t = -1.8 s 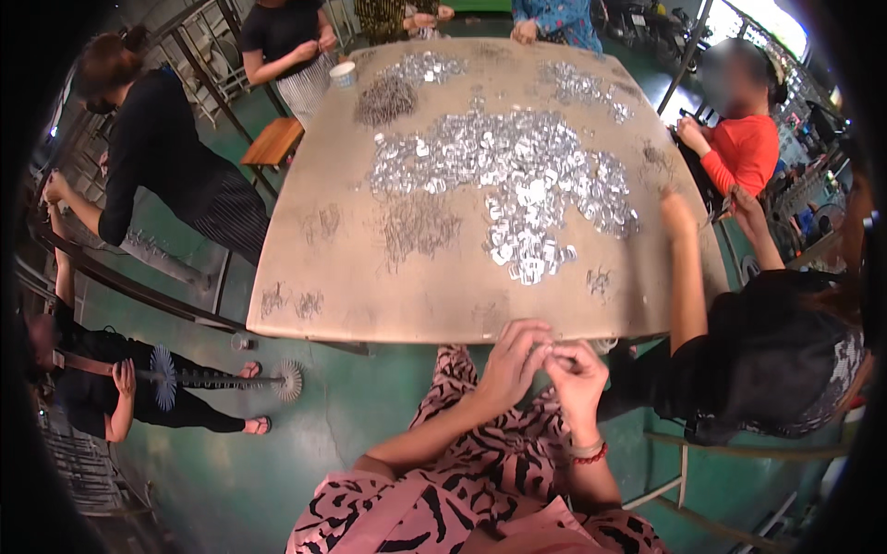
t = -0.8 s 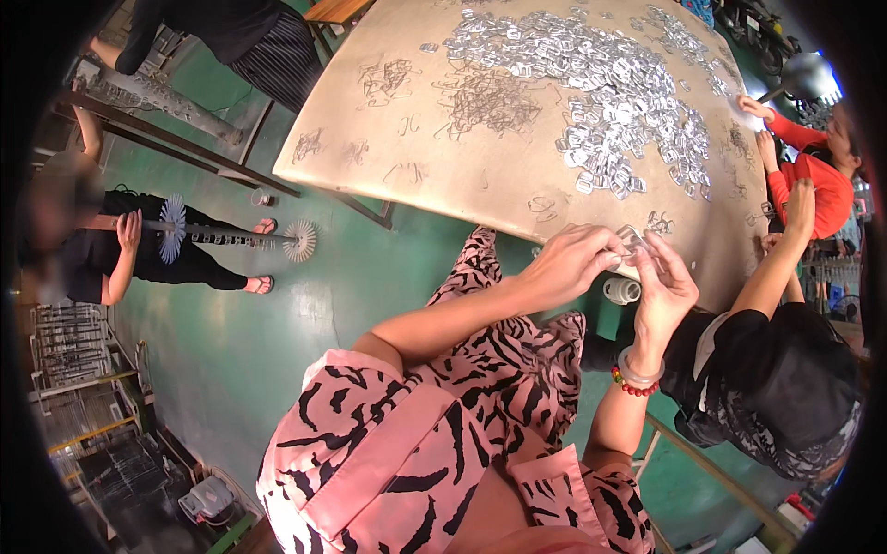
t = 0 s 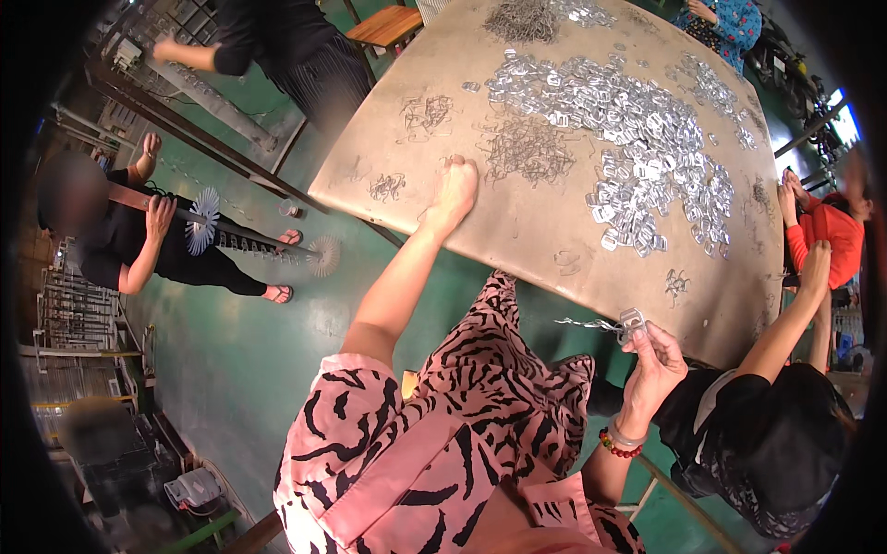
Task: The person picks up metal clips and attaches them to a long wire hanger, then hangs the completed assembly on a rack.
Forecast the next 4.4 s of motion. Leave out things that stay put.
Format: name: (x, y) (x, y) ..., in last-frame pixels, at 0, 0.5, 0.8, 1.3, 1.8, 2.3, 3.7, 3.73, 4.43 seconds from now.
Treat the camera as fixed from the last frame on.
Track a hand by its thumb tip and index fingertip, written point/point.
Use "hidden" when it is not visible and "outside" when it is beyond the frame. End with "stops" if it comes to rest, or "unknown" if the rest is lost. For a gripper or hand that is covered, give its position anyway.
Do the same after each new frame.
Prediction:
chain of metal clips and wire hooks: (599, 325) (594, 334) (604, 336) (613, 321) (599, 327) (633, 323) (623, 326) (623, 329) (617, 325)
silver metal clip: hidden hidden hidden hidden (651, 248) (649, 298) hidden hidden hidden
left hand: (469, 175)/(469, 173) (580, 210)/(578, 209) (616, 321)/(619, 317) (613, 316)/(615, 314) (606, 318)/(608, 314) (631, 319)/(631, 314) (621, 324)/(621, 315) (620, 327)/(621, 318) (610, 324)/(612, 318)
right hand: (637, 333)/(647, 325) (625, 337)/(642, 323) (623, 335)/(631, 329) (641, 308)/(643, 299) (659, 254)/(662, 241) (652, 313)/(664, 299) (624, 331)/(633, 324) (623, 331)/(632, 324) (618, 329)/(625, 322)

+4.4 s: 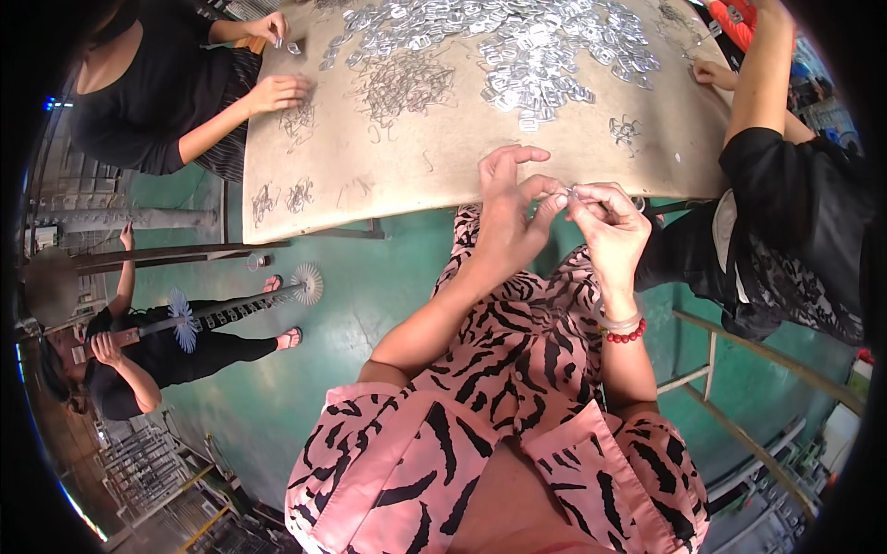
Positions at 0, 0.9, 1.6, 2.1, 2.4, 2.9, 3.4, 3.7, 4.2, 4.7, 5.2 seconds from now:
chain of metal clips and wire hooks: (568, 197) (554, 193) (534, 224) (565, 227) (569, 236) (565, 227) (556, 233) (557, 226) (559, 205) (544, 210) (540, 211)
silver metal clip: hidden hidden hidden hidden (538, 126) (566, 160) (550, 176) (563, 183) (569, 188) (567, 194) (563, 192)
left hand: (560, 200)/(558, 192) (550, 186)/(549, 184) (531, 205)/(531, 203) (549, 206)/(548, 200) (556, 211)/(555, 205) (548, 207)/(547, 201) (545, 209)/(544, 203) (542, 200)/(539, 196) (545, 206)/(540, 188) (396, 133)/(391, 133) (423, 105)/(422, 104)
right hand: (572, 200)/(576, 189) (564, 206)/(562, 192) (565, 107)/(560, 89) (552, 131)/(549, 117) (547, 137)/(545, 127) (568, 167)/(564, 146) (555, 169)/(551, 161) (570, 193)/(568, 173) (583, 199)/(588, 183) (582, 198)/(586, 183) (574, 200)/(577, 183)

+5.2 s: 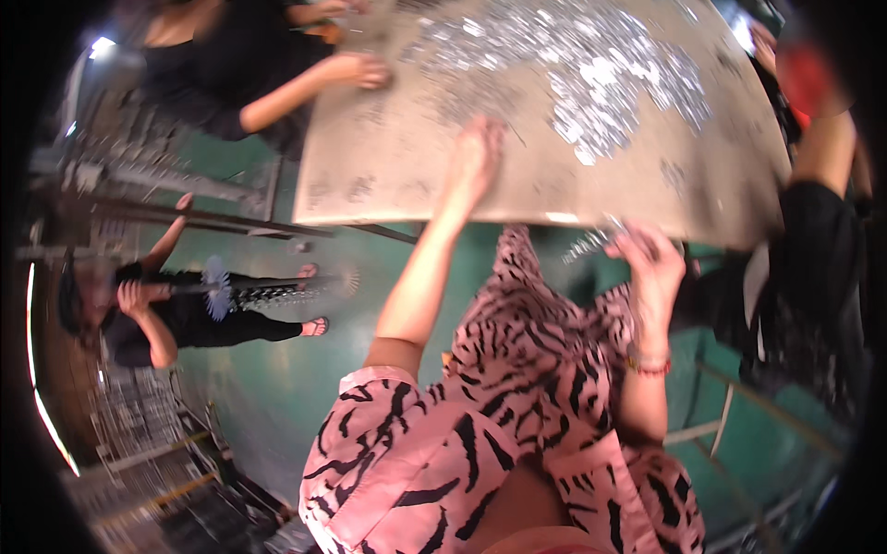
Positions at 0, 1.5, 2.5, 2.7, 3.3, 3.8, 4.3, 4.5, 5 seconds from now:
chain of metal clips and wire hooks: (589, 242) (612, 243) (607, 260) (601, 265) (599, 239) (596, 243) (598, 243) (609, 245) (601, 240)
silver metal clip: hidden hidden hidden hidden (611, 220) (619, 230) (612, 238) stops
left hand: (494, 125)/(494, 124) (605, 242)/(606, 236) (599, 263)/(604, 257) (591, 260)/(594, 254) (587, 236)/(586, 229) (592, 246)/(590, 226) (472, 134)/(464, 134) (478, 128)/(476, 123) (592, 243)/(593, 237)
right hand: (622, 238)/(627, 222) (622, 245)/(621, 240) (625, 157)/(629, 146) (620, 145)/(624, 137) (616, 229)/(614, 218) (631, 244)/(636, 230) (624, 254)/(629, 241) (622, 254)/(624, 244) (614, 249)/(617, 240)

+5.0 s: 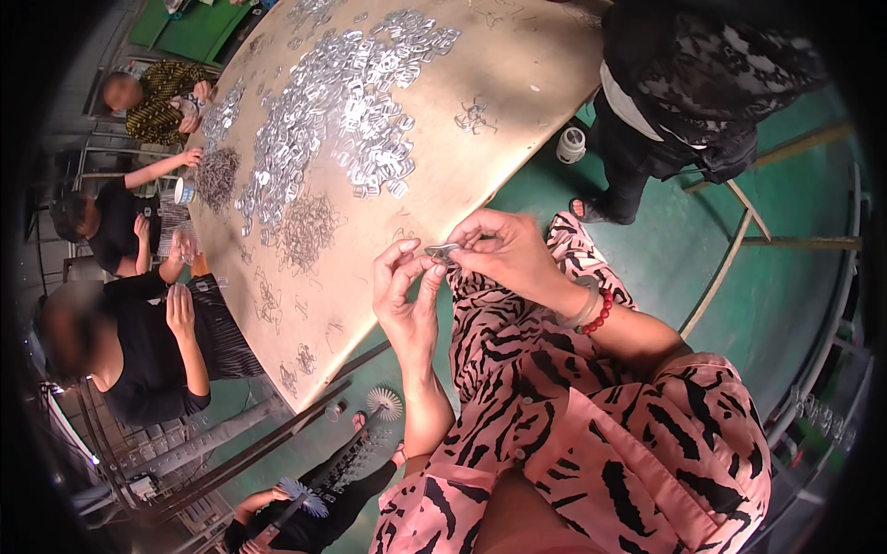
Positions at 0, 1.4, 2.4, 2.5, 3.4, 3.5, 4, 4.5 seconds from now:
chain of metal clips and wire hooks: (442, 256) (478, 263) (464, 244) (464, 240) (466, 219) (456, 220) (555, 213) hidden
left hand: (438, 266)/(434, 261) (477, 269)/(475, 259) (365, 223)/(360, 215) (345, 215)/(342, 211) (387, 201)/(386, 194) (414, 199)/(412, 192) (497, 130)/(491, 114) (635, 160)/(639, 164)
right hand: (457, 251)/(454, 242) (422, 151)/(410, 146) (490, 206)/(480, 192) (491, 207)/(480, 193) (472, 192)/(464, 174) (461, 187)/(454, 170) (533, 166)/(522, 139) unknown

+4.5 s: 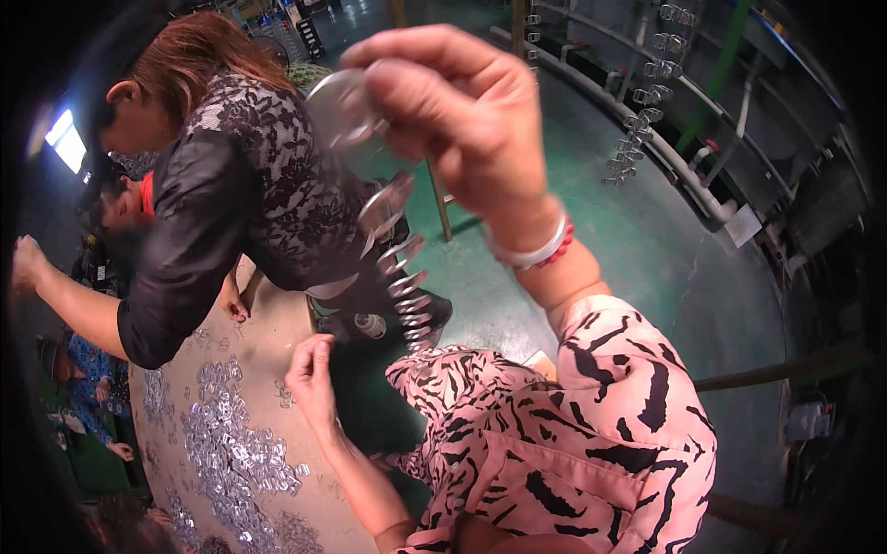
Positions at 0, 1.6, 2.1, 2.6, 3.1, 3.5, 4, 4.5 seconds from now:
left hand: (319, 346)/(325, 342) (339, 405)/(337, 396) (354, 513)/(353, 529) (320, 528)/(318, 528) (315, 549)/(313, 549) (341, 497)/(341, 496) (337, 504)/(337, 502) (329, 475)/(324, 477)
right hand: (367, 82)/(351, 65) (613, 24)/outside (262, 411)/(241, 404) (312, 406)/(299, 403) (324, 319)/(314, 312) (308, 459)/(300, 454) (321, 466)/(320, 468) (330, 467)/(323, 466)

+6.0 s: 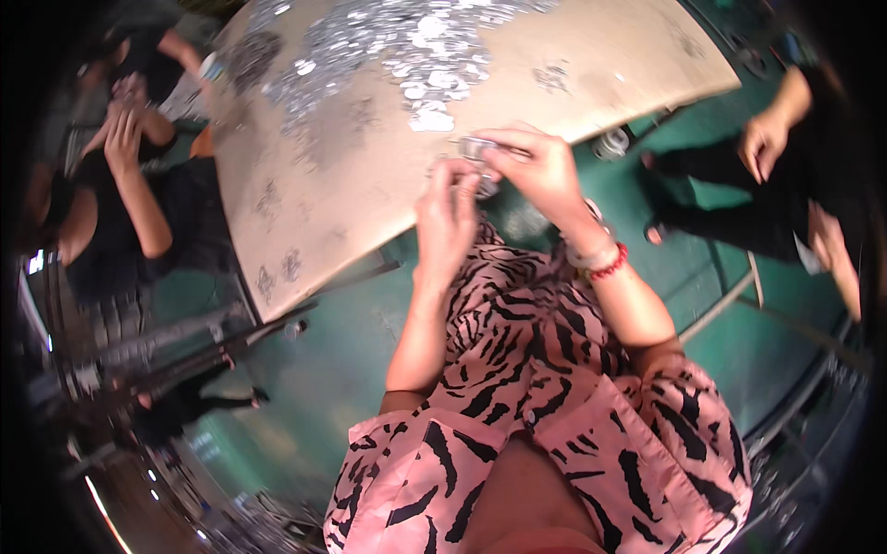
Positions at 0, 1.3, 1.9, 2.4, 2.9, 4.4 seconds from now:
second chain of metal clips and hooks: (480, 169) (496, 199) (472, 191) (446, 206) (498, 192) (525, 206)
silver metal clip: hidden hidden hidden (454, 110) (493, 163) hidden
left hand: (480, 176)/(474, 172) (459, 175)/(455, 167) (458, 192)/(457, 185) (446, 198)/(445, 189) (501, 194)/(497, 186) (515, 210)/(511, 201)
right hand: (490, 155)/(480, 138) (512, 189)/(509, 173) (490, 159)/(483, 146) (467, 115)/(459, 103) (515, 175)/(508, 156) (533, 210)/(533, 196)

